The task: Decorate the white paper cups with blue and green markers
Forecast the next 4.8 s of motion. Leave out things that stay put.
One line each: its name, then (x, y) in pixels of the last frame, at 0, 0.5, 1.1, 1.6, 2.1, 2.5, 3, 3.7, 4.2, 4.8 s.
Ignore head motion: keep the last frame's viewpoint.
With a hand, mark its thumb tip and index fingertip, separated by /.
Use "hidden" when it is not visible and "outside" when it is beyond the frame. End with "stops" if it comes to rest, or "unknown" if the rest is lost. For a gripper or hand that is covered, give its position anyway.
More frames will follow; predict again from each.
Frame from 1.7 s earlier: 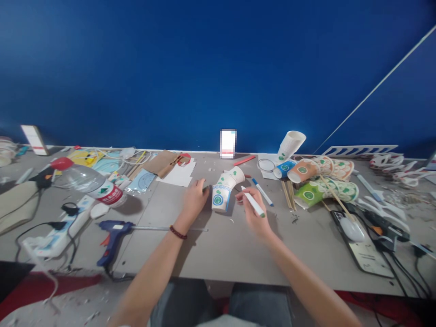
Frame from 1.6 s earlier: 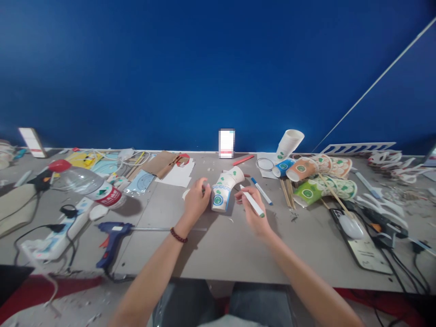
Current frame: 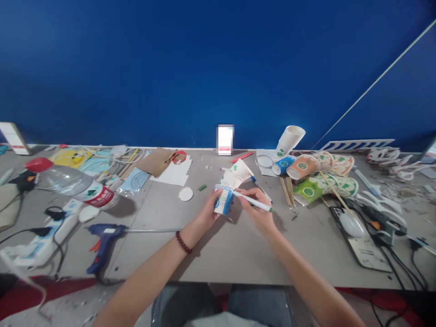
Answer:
right hand: (239, 196)/(241, 197) (238, 197)/(240, 197) (237, 198)/(239, 199) (236, 199)/(239, 200) (238, 197)/(239, 197) (237, 196)/(239, 195) (236, 199)/(239, 200) (234, 204)/(237, 205) stops

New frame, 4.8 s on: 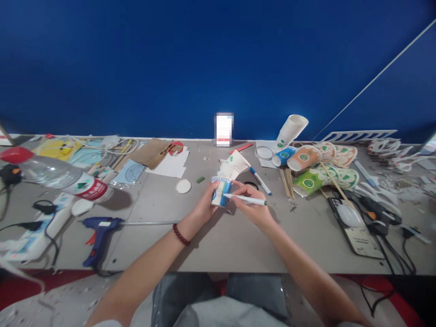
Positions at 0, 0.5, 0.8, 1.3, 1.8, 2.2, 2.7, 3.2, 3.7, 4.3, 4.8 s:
right hand: (232, 197)/(234, 198) (231, 200)/(234, 202) (229, 203)/(232, 204) (229, 203)/(232, 204) (230, 202)/(233, 203) (231, 198)/(233, 200) (230, 198)/(234, 201) (231, 197)/(234, 198) (233, 192)/(236, 193) stops

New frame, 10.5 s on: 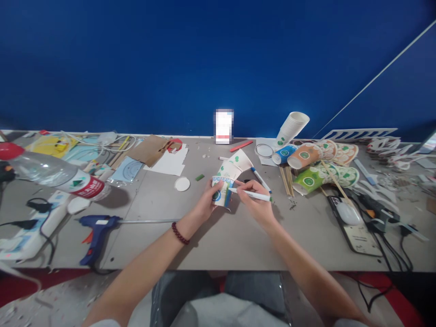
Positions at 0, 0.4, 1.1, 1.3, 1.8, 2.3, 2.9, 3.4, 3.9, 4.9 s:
curved stack of joined paper cups: (227, 176) (227, 176) (229, 173) (228, 172) (227, 174) (227, 169) (218, 167) (219, 167) (220, 168) (197, 158)
white marker with green end: (251, 194) (256, 192) (259, 191) (259, 190) (258, 191) (266, 189) (245, 215) (247, 206) (242, 203) (239, 207)
left hand: (225, 181)/(221, 180) (225, 180)/(221, 181) (220, 192)/(224, 180) (217, 179)/(223, 179) (226, 191)/(222, 179) (219, 191)/(219, 175) (214, 185)/(213, 173) (219, 186)/(213, 174) (223, 188)/(214, 173) (210, 171)/(189, 161)
right hand: (237, 189)/(239, 192) (241, 185)/(243, 190) (245, 183)/(248, 188) (246, 182)/(249, 188) (244, 184)/(246, 189) (260, 179)/(253, 181) (233, 205)/(223, 204) (233, 196)/(228, 193) (234, 196)/(225, 191) (228, 205)/(222, 204)

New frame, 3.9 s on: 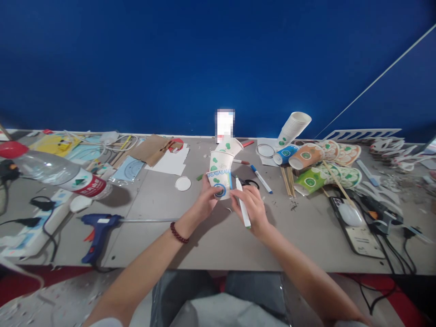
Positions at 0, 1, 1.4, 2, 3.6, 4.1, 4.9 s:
curved stack of joined paper cups: (221, 168) (198, 158) (182, 156) (203, 157) hidden (225, 168) (229, 175)
white marker with green end: (243, 203) (240, 207) (235, 208) (243, 193) (258, 198) (256, 193) (252, 196)
left hand: (224, 188)/(215, 172) (211, 171)/(190, 161) (190, 161)/(176, 157) (193, 169)/(200, 163) unknown
right hand: (235, 196)/(226, 191) (229, 205)/(223, 204) (227, 207)/(220, 204) (243, 194)/(234, 188) (251, 193)/(243, 181) (246, 189)/(247, 188) (240, 191)/(242, 192)

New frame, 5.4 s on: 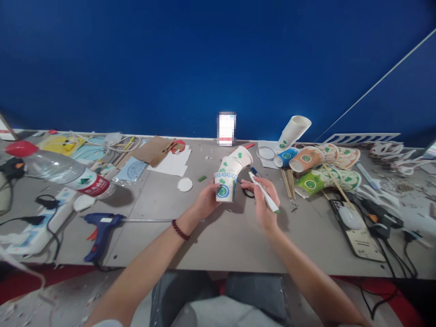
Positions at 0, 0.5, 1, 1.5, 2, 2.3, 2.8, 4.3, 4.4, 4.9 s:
curved stack of joined paper cups: (230, 173) (231, 169) (244, 161) (244, 158) (229, 164) (227, 166) (225, 169) (227, 169) (227, 169) (231, 168)
white marker with green end: (264, 193) (249, 190) (259, 186) (259, 187) (250, 190) (248, 190) (247, 191) (246, 191) (246, 191) (252, 189)
left hand: (222, 184)/(223, 176) (226, 190)/(224, 167) (194, 160)/(195, 164) (181, 161)/(175, 156) (217, 177)/(218, 176) (213, 177)/(217, 178) (206, 174)/(210, 175) (212, 178)/(216, 181) (212, 178)/(216, 181) (199, 175)/(201, 178)
right hand: (254, 186)/(251, 182) (231, 197)/(242, 177) (242, 190)/(253, 174) (240, 192)/(252, 174) (234, 199)/(242, 176) (233, 199)/(240, 177) (232, 201)/(238, 179) (233, 200)/(237, 179) (233, 200)/(237, 178) (239, 193)/(243, 177)

